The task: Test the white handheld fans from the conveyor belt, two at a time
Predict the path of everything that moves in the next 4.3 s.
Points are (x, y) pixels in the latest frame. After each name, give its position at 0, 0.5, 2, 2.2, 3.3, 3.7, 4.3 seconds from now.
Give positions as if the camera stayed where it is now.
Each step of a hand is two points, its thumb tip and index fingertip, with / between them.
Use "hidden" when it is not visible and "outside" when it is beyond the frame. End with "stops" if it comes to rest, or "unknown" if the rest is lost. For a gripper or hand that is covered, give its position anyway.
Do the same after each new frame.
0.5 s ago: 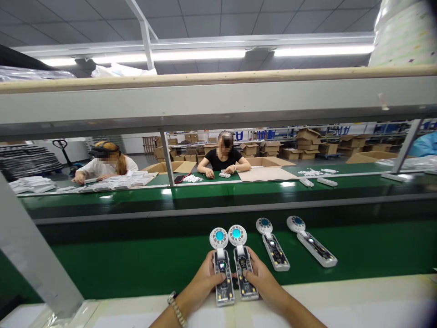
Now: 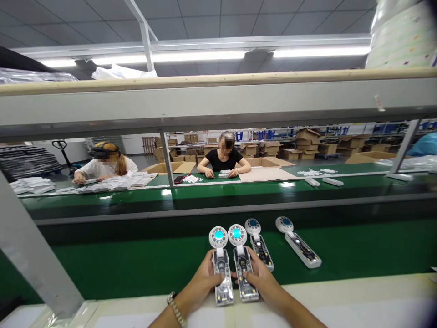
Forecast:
white handheld fan: (221, 267) (208, 276) (168, 251) stops
white handheld fan: (243, 264) (264, 277) (253, 247) (253, 254) (244, 266) stops
white handheld fan: (259, 244) (259, 244) (205, 246) (199, 239) (224, 275) stops
left hand: (228, 276)/(225, 253) (206, 243)/(217, 265) (212, 254)/(204, 249) (208, 247)/(204, 243) (228, 279)/(225, 262) stops
right hand: (243, 269)/(242, 246) (267, 240)/(253, 261) (253, 250)/(250, 247) (249, 257)/(246, 251) (243, 263)/(240, 250) stops

